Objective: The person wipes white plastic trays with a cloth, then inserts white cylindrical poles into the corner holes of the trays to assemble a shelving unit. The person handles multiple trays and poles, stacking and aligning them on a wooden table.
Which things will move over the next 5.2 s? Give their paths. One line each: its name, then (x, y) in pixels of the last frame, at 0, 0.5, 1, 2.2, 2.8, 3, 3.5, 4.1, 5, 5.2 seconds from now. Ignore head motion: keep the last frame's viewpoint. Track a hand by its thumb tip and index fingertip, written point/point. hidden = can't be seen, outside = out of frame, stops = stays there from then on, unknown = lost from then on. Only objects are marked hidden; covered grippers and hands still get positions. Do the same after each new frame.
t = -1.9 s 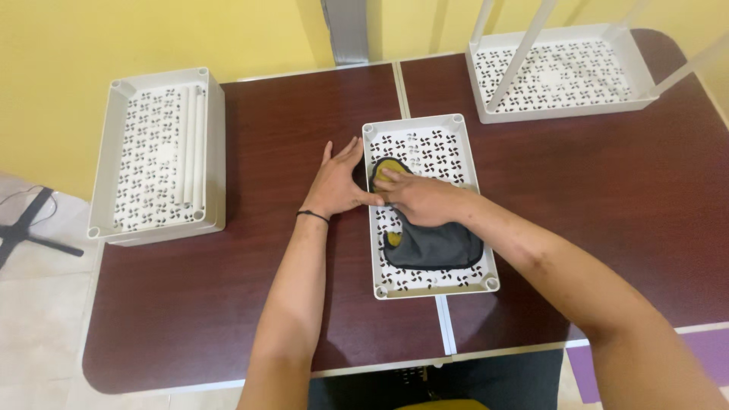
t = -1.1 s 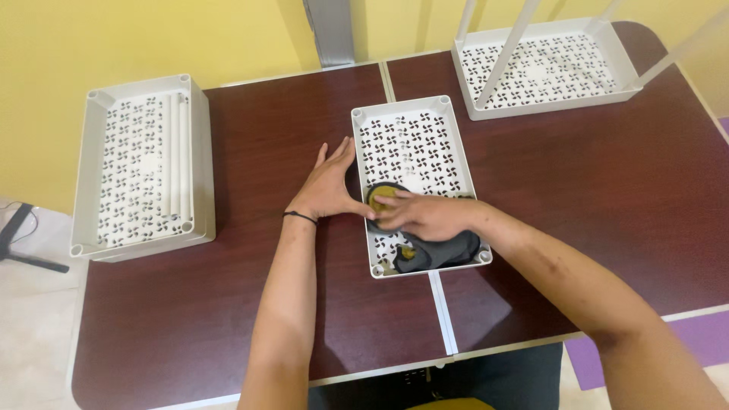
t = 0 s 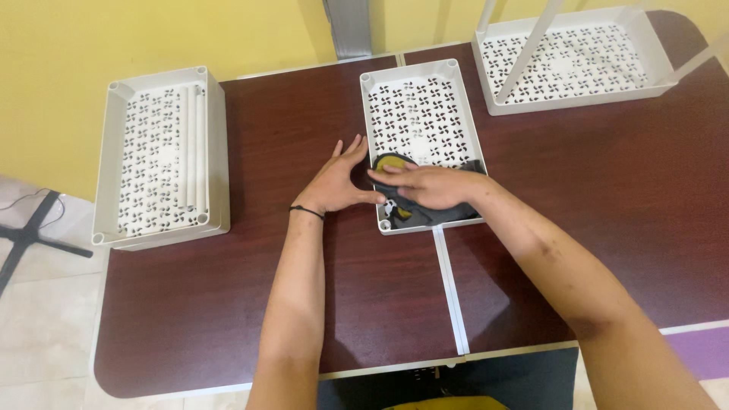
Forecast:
white perforated plastic tray: (424, 145) (424, 144) (426, 146) (432, 142) (436, 150) (438, 160) (435, 154) stops
gray and yellow cloth: (425, 195) (436, 199) (438, 203) (445, 200) (466, 218) (449, 229) (455, 232) (460, 210) (432, 144) (440, 178)
left hand: (386, 206)/(374, 138) (386, 201)/(370, 130) (387, 203)/(382, 142) (381, 227)/(383, 136) (390, 170)/(380, 133) (388, 168)/(385, 143) (381, 161)/(386, 146) (381, 167)/(388, 147) (379, 173)/(388, 162) (378, 169)/(385, 162)
right hand: (400, 192)/(370, 171) (402, 219)/(389, 205) (404, 253)/(391, 220) (400, 233)/(400, 226) (406, 247)/(416, 233) (396, 266)/(394, 225) (400, 234)/(405, 233) (431, 191)/(430, 172) (418, 118)/(417, 98) (424, 158)/(419, 138)

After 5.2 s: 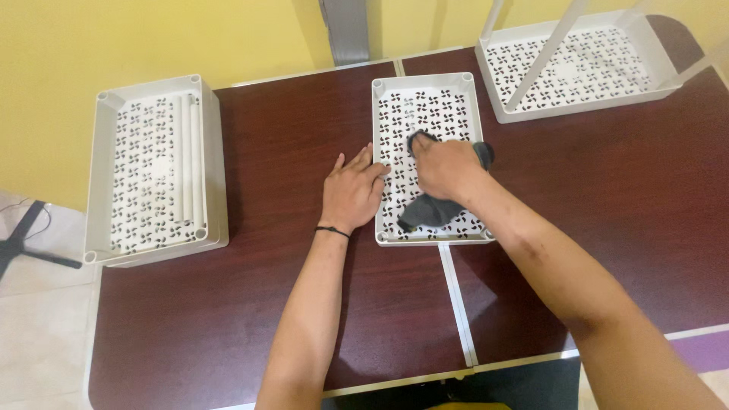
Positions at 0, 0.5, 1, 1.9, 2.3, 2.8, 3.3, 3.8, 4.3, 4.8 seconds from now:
white perforated plastic tray: (432, 158) (431, 162) (439, 172) (433, 169) (433, 169) (428, 190) (416, 209) (417, 204) (408, 198) (379, 178)
gray and yellow cloth: (442, 184) (433, 184) (437, 201) (442, 223) (431, 162) (429, 165) (405, 199) (419, 191) (433, 229) (386, 166)
left hand: (380, 178)/(387, 171) (384, 178)/(381, 152) (387, 172)/(375, 144) (380, 168)/(373, 144) (381, 171)/(375, 148) (374, 156)/(357, 128) (365, 141)/(356, 124) (342, 147)/(339, 142) (330, 150)/(317, 150) (313, 172)/(285, 172)
right hand: (425, 166)/(420, 145) (406, 159)/(413, 154) (410, 187)/(396, 176) (430, 243)/(405, 242) (408, 151)/(390, 133) (416, 153)/(396, 133) (370, 192)/(362, 183) (385, 173)/(395, 149) (425, 226)/(406, 195) (352, 196)/(328, 170)

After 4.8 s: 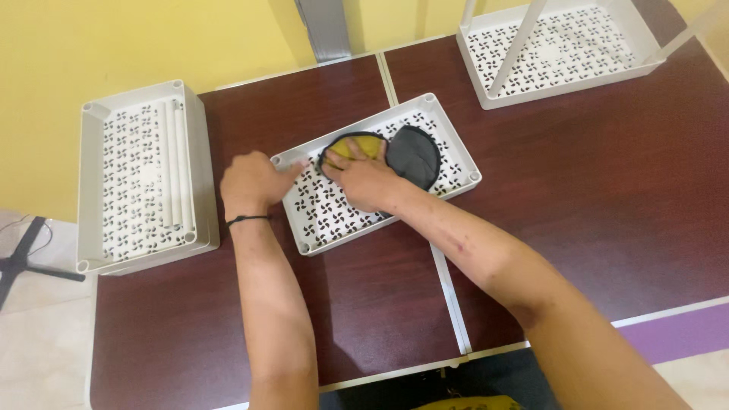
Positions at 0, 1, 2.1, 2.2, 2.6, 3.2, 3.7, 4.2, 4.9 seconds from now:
white perforated plastic tray: (375, 173) (367, 158) (373, 165) (376, 162) (375, 163) (384, 165) (390, 169) stops
gray and yellow cloth: (382, 162) (414, 128) (398, 151) (410, 137) (361, 177) (359, 171) (413, 162) (408, 164) (418, 172)
left hand: (309, 169)/(281, 171) (293, 137)/(293, 137) (307, 155)/(321, 119) (306, 149)/(316, 120) (307, 135)/(311, 122) (265, 120)/(286, 119) (326, 143)/(324, 135) stops
right hand: (348, 193)/(324, 167) (375, 121)/(382, 100) (359, 145)/(357, 124) (367, 137)/(372, 114) (348, 195)/(316, 196) (324, 194)/(297, 190) (368, 180)/(359, 156) (375, 155)/(375, 125) (385, 174)/(396, 144)

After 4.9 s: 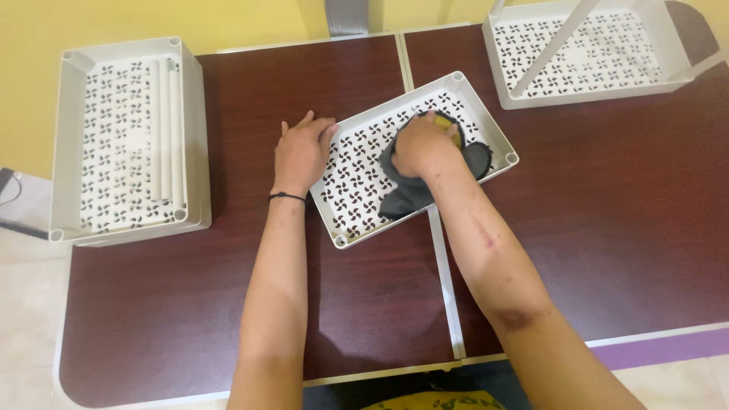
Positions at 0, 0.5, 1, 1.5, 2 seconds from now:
white perforated plastic tray: (407, 158) (406, 151) (401, 152) (393, 146) (395, 143)
gray and yellow cloth: (431, 163) (382, 182) (447, 144) (442, 138) (445, 124)
left hand: (340, 120)/(339, 118) (334, 118)/(336, 118) (326, 124)/(336, 114) (317, 125)/(328, 100) (316, 121)/(329, 104)
right hand: (396, 162)/(409, 132) (367, 216)/(344, 164) (431, 171)/(430, 120) (411, 135)/(430, 101) (429, 144)/(436, 111)

